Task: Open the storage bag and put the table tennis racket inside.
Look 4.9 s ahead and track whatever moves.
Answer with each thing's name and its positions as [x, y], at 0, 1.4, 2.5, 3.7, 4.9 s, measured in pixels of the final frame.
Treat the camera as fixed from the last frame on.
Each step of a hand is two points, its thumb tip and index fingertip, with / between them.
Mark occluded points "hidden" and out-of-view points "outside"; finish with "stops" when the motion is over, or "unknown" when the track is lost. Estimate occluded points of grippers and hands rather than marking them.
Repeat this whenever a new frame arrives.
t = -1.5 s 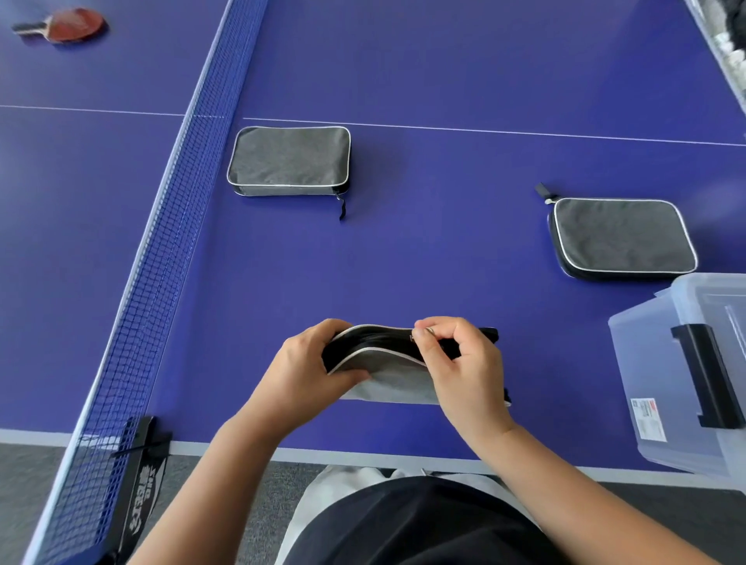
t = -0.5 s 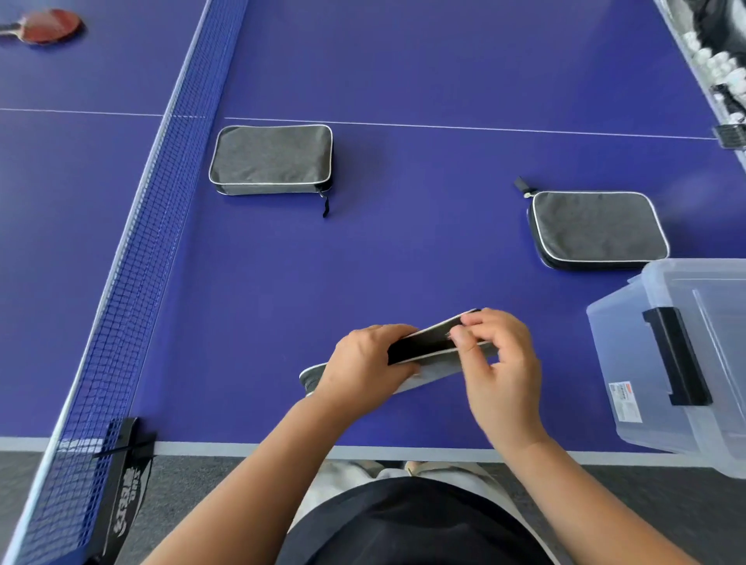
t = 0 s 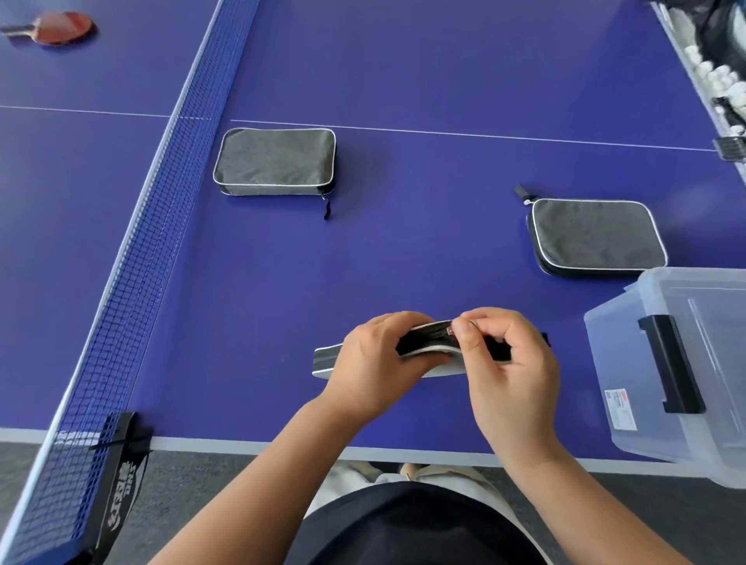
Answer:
gray zippered racket bag: [414, 350] [413, 343] [409, 337] [283, 281] [266, 231]
left hand: [446, 353]/[436, 327] [425, 353]/[402, 309] [418, 338]/[404, 300] [241, 290]/[216, 288] [241, 266]/[205, 243]
right hand: [466, 322]/[466, 329] [438, 326]/[437, 328] [470, 325]/[480, 337] [326, 263]/[325, 257] [303, 263]/[326, 246]

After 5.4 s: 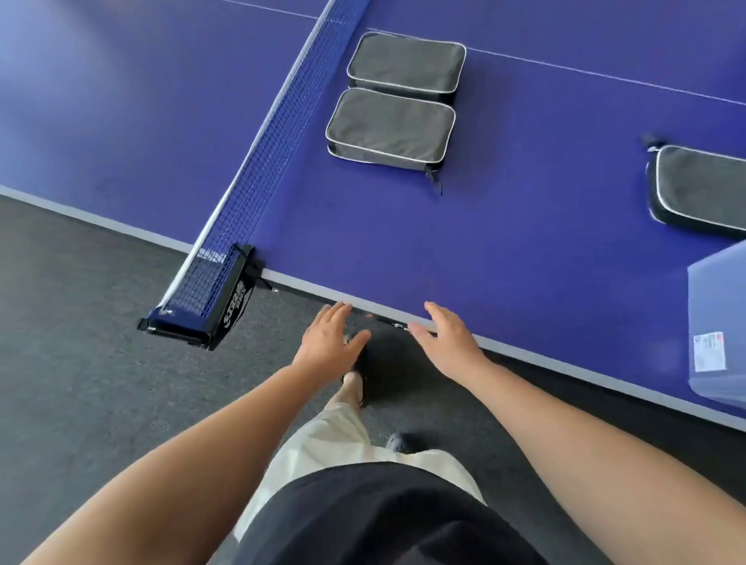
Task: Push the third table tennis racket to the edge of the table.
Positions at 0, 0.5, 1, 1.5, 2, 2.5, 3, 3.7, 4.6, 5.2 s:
left hand: [365, 329]/[347, 302] [261, 512]/[246, 482] outside outside outside outside outside outside outside outside
right hand: [412, 321]/[428, 301] [320, 494]/[335, 448] [74, 562]/[106, 508] outside outside outside outside outside outside outside

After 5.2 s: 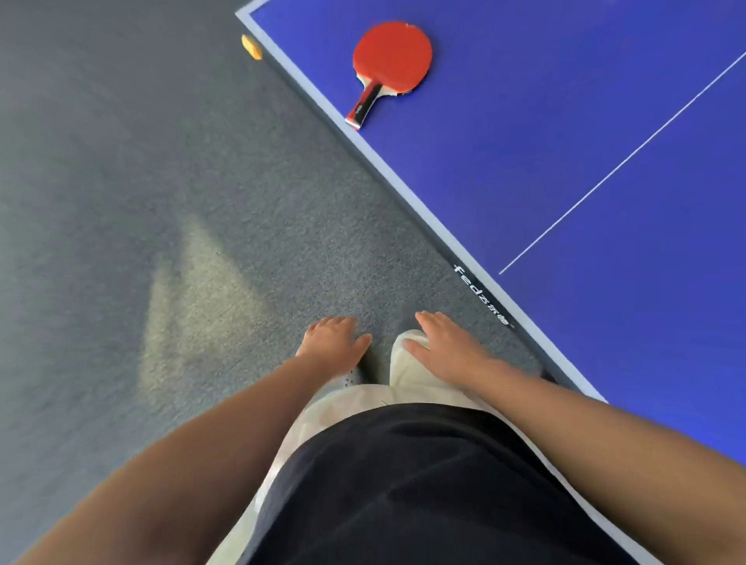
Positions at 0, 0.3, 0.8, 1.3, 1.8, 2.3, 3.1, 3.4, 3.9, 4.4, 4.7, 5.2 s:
red table tennis racket: hidden outside outside outside outside outside [587, 14] [501, 39] [391, 77] [393, 85] [395, 95] [379, 257]
red table tennis racket: [389, 64] [389, 64] [389, 64] [389, 64] [389, 64] [389, 64] [389, 64] [389, 64] [388, 75] [388, 85] [387, 92] [371, 251]
left hand: [368, 332]/[354, 318] [370, 232]/[361, 221] [436, 76]/[436, 69] outside outside outside outside outside [353, 40]/[360, 34] [353, 43]/[361, 30] [355, 40]/[363, 22] [349, 170]/[371, 148]
right hand: [405, 340]/[420, 312] [392, 238]/[408, 220] [443, 103]/[462, 103] [522, 7]/[544, 19] outside outside outside/[573, 20] [476, 25]/[481, 40] [358, 73]/[375, 87] [364, 85]/[374, 94] [364, 101]/[375, 112] [323, 264]/[337, 277]

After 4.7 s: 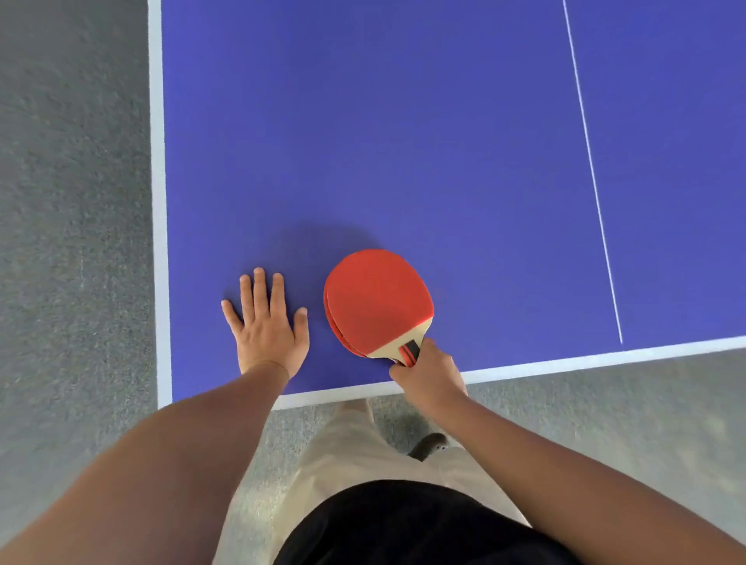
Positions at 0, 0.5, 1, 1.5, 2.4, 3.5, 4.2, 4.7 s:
red table tennis racket: [380, 305] [570, 475] outside outside outside outside outside outside
red table tennis racket: [373, 312] [536, 453] outside outside outside outside outside outside
left hand: [299, 311]/[274, 280] [457, 429]/[444, 386] outside/[633, 526] [737, 513]/[733, 477] outside outside outside outside
right hand: [399, 366]/[414, 359] [550, 531]/[559, 516] outside outside outside outside outside outside

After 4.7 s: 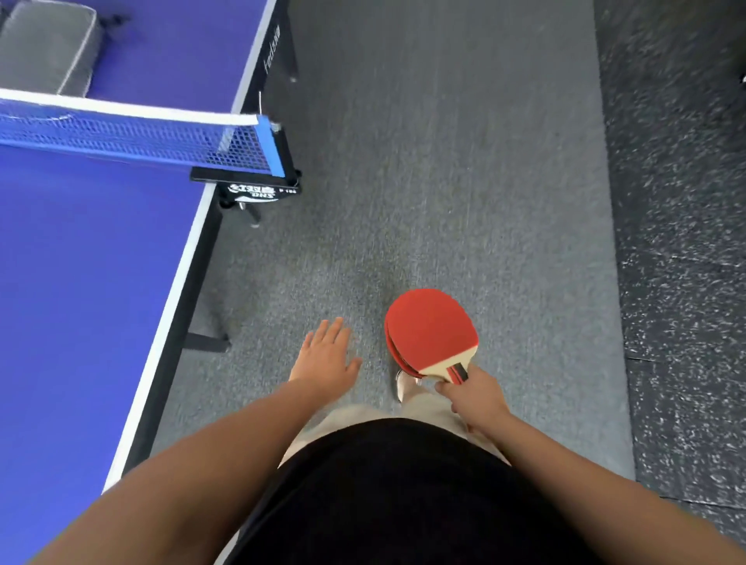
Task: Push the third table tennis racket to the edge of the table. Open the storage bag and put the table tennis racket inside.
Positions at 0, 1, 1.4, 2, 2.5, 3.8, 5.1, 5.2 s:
red table tennis racket: [432, 333] [367, 40] [299, 1] [197, 24] [159, 48] [163, 59] stops
red table tennis racket: [425, 340] [369, 65] [304, 28] [208, 51] [172, 71] hidden [182, 100] [182, 100]
left hand: [358, 354]/[346, 320] [330, 72]/[306, 62] [283, 33]/[255, 30] [204, 43]/[176, 53] [164, 65]/[138, 78] outside outside outside
right hand: [434, 383]/[449, 382] [387, 59]/[399, 57] [327, 6]/[337, 4] [227, 17]/[237, 14] [183, 45]/[198, 41] outside outside outside

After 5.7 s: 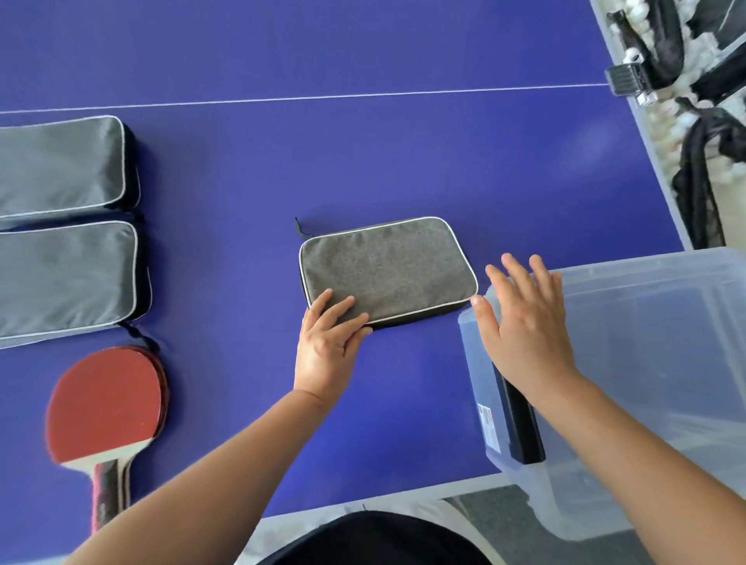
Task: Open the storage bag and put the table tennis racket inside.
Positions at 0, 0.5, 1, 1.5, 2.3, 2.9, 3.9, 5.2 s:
gray zippered racket bag: [388, 273] [259, 392] [132, 511] [101, 557] [163, 548] [190, 497] [213, 491] [246, 483]
left hand: [362, 329]/[363, 320] [217, 441]/[225, 429] [76, 528]/[30, 454] outside/[25, 542] outside/[147, 538] [151, 525]/[125, 504] [204, 507]/[193, 483] [191, 506]/[186, 486]
right hand: [479, 296]/[492, 274] [247, 455]/[247, 405] [158, 563]/[154, 537] outside/[91, 528] outside/[112, 533] [236, 476]/[230, 474] [178, 519]/[194, 499] [321, 472]/[312, 468]

